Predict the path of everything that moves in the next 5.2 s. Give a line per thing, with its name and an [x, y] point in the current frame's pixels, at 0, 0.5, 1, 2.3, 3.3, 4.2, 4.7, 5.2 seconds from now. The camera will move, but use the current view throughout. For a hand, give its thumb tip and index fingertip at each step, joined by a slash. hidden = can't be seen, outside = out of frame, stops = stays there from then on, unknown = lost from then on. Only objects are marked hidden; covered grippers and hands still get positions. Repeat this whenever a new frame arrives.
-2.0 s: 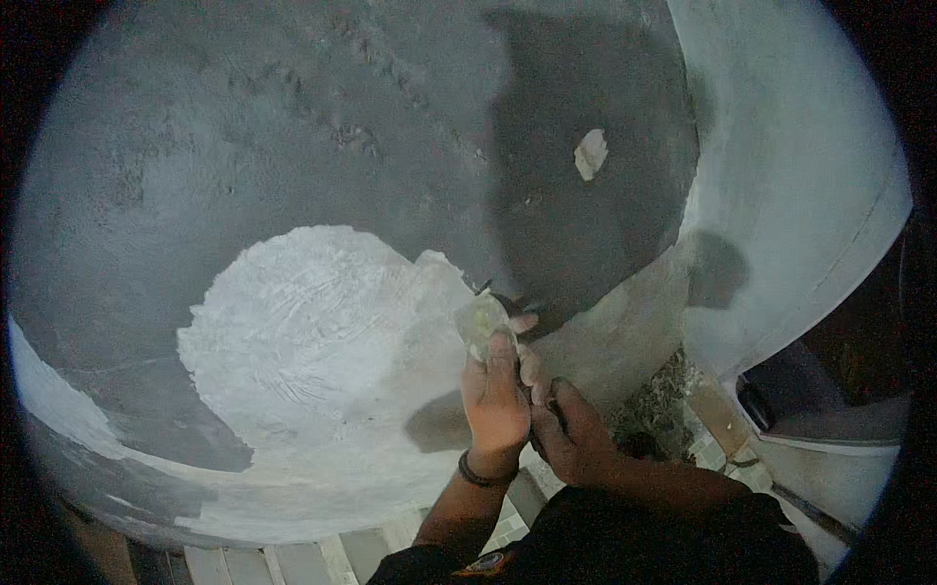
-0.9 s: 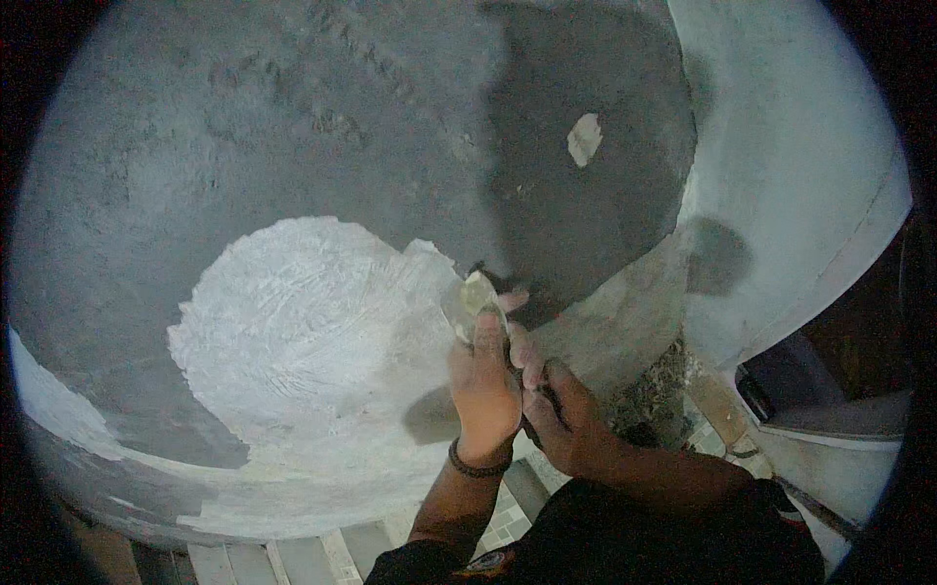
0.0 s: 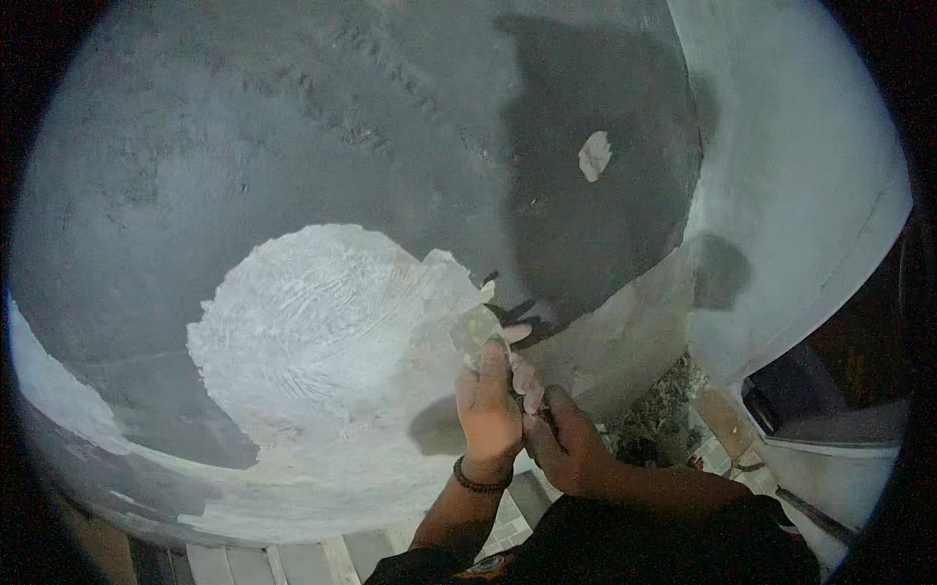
metal paint scraper: [498, 355] [482, 366] [474, 349] [498, 353] [453, 365] [431, 368] [402, 356] [365, 342]
left hand: [488, 334]/[526, 329] [498, 351]/[493, 331] [456, 336]/[497, 324] [476, 364]/[520, 346] [444, 371]/[420, 344] [394, 384]/[432, 356] [374, 378]/[418, 349] [337, 363]/[393, 341]
right hand: [518, 413]/[527, 410] [512, 427]/[519, 419] [514, 418]/[523, 401] [526, 393]/[524, 365] [485, 391]/[489, 360] [472, 402]/[467, 345] [452, 403]/[440, 338] [420, 395]/[409, 332]

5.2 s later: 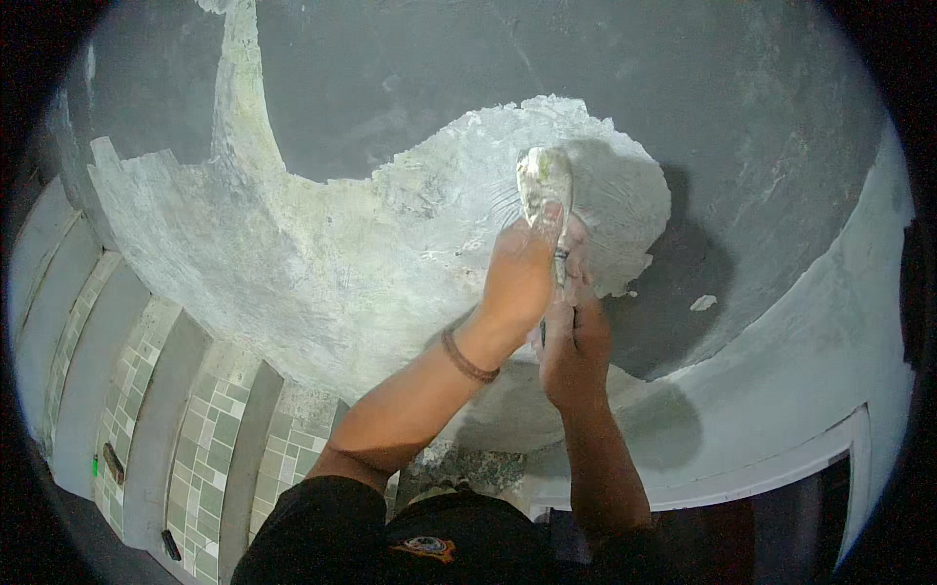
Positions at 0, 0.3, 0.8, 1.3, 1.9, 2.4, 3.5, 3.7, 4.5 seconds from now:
metal paint scraper: [558, 234] [553, 221] [536, 302] [511, 327] [500, 307] [493, 301] [469, 248] [467, 246] [468, 253]
left hand: [548, 225]/[564, 252] [554, 211]/[558, 232] [539, 315]/[536, 287] [518, 323]/[516, 323] [496, 313]/[504, 328] [484, 297]/[501, 315] [452, 230]/[484, 261] stops
right hand: [559, 295]/[565, 257] [558, 275]/[562, 239] [537, 346]/[544, 318] [514, 366]/[525, 336] [502, 363]/[513, 334] [496, 358]/[507, 328] [478, 321]/[483, 298] [475, 321]/[481, 297] [470, 329]/[483, 306]

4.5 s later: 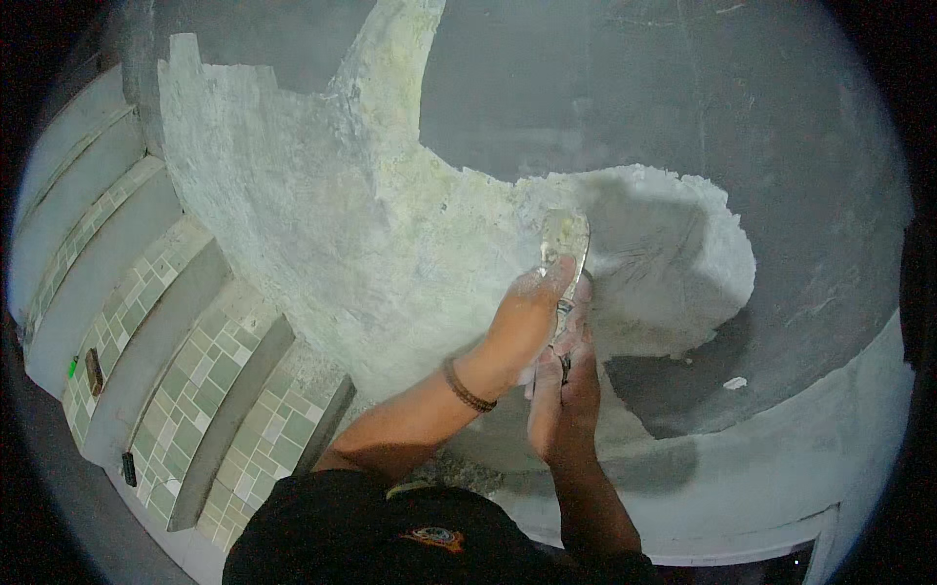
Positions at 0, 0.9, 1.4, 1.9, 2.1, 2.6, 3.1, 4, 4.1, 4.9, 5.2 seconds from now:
metal paint scraper: [567, 284] [563, 295] [566, 283] [566, 282] [565, 282] [564, 337] [562, 315] [568, 300] [568, 300] [571, 287] [571, 287]
left hand: [568, 259]/[581, 293] [563, 255]/[579, 285] [566, 253]/[584, 295] [566, 253]/[582, 294] [565, 262]/[572, 290] [550, 328]/[559, 315] [562, 271]/[590, 289] [561, 248]/[577, 276] [562, 247]/[579, 275] stops
right hand: [545, 355]/[559, 336] [539, 363]/[568, 315] [545, 362]/[565, 321] [541, 355]/[572, 316] [539, 360]/[560, 328] [566, 390]/[551, 386] [569, 366]/[546, 362] [556, 362]/[558, 330] [556, 361]/[557, 330] [560, 353]/[561, 316] [560, 353]/[561, 319]

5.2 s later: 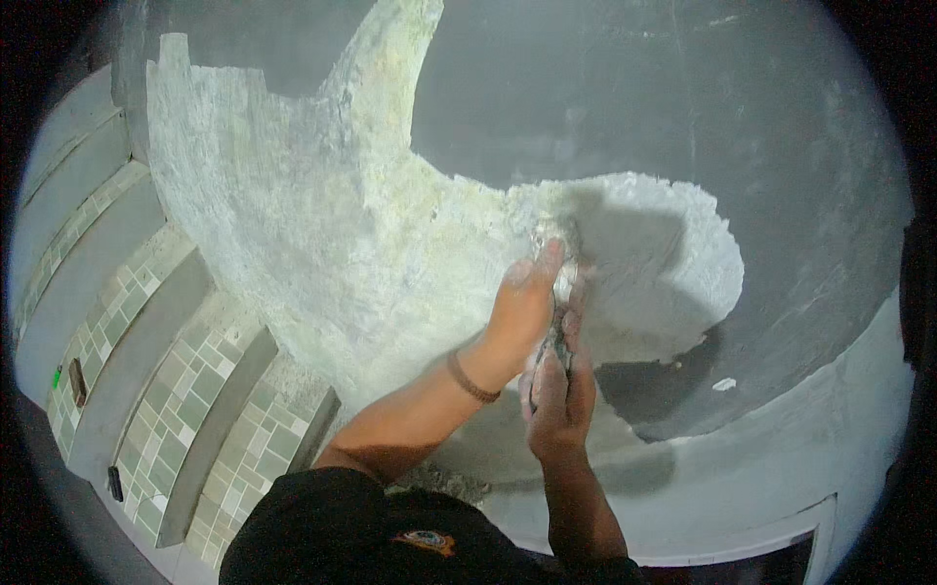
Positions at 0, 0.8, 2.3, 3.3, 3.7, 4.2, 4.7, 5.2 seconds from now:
metal paint scraper: [561, 295] [562, 300] [518, 301] [510, 306] [514, 306] [500, 282] [508, 286] [493, 266]
left hand: [557, 251]/[573, 282] [556, 245]/[575, 277] [509, 256]/[533, 286] [500, 254]/[528, 284] [494, 250]/[524, 274] [485, 236]/[518, 263] [493, 249]/[525, 273] [476, 232]/[505, 256]
right hand: [551, 361]/[551, 327] [551, 363]/[544, 337] [511, 371]/[519, 336] [507, 365]/[519, 323] [511, 361]/[520, 322] [504, 351]/[511, 305] [506, 351]/[520, 307] [504, 341]/[509, 294]

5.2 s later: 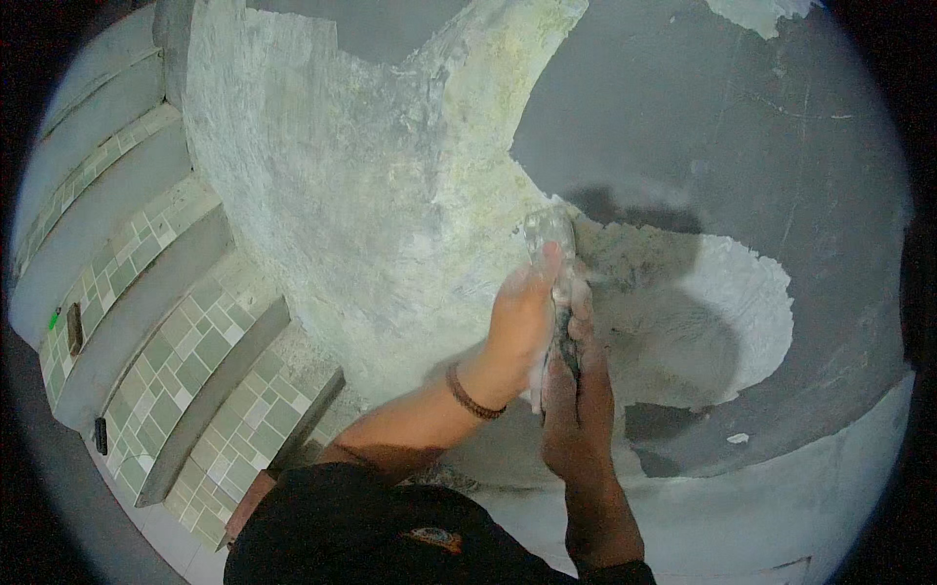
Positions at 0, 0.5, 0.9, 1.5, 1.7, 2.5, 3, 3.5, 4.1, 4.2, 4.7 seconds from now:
metal paint scraper: [561, 292] [565, 295] [562, 288] [558, 281] [562, 287] [560, 286] [550, 271] [558, 298] [553, 288] stops
left hand: [549, 254]/[572, 283] [554, 243]/[585, 277] [542, 229]/[579, 262] [542, 224]/[577, 257] [543, 223]/[577, 258] [545, 229]/[578, 262] [530, 209]/[568, 242] [522, 242]/[564, 245] [536, 227]/[572, 253] [534, 226]/[570, 252] [536, 218]/[569, 251]
right hand: [560, 374]/[572, 324] [565, 372]/[581, 320] [567, 355]/[576, 306] [561, 355]/[573, 304] [563, 349]/[577, 293] [564, 356]/[576, 308] [551, 339]/[563, 289] [566, 368]/[575, 340] [559, 359]/[571, 333] [552, 361]/[570, 333] [557, 355]/[568, 335]

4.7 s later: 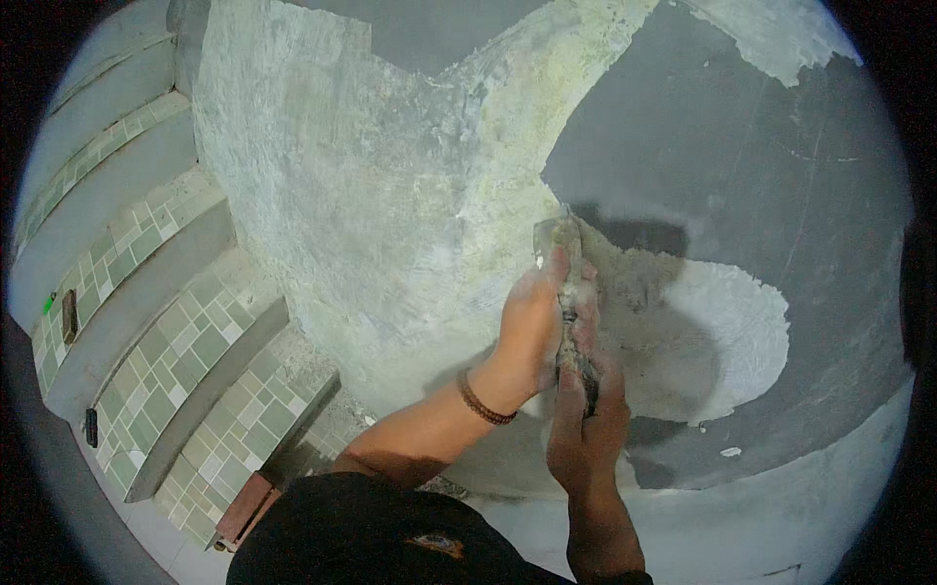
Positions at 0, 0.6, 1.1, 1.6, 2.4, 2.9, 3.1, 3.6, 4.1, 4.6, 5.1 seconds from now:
metal paint scraper: [567, 304] [565, 291] [563, 287] [560, 285] [552, 278] [544, 260] [550, 293] [546, 273] [562, 315] [559, 283] [552, 277]
left hand: [557, 238]/[585, 270] [552, 230]/[584, 261] [549, 221]/[581, 249] [544, 216]/[577, 243] [537, 208]/[569, 236] [533, 208]/[566, 235] [538, 227]/[567, 256] [535, 215]/[565, 245] [550, 251]/[577, 280] [550, 219]/[577, 256] [543, 213]/[572, 244]
right hand: [571, 369]/[579, 350] [572, 362]/[576, 348] [571, 351]/[578, 332] [569, 344]/[574, 330] [556, 336]/[564, 321] [545, 344]/[561, 321] [552, 355]/[558, 338] [551, 345]/[563, 324] [558, 374]/[566, 350] [554, 359]/[574, 329] [555, 342]/[565, 318]

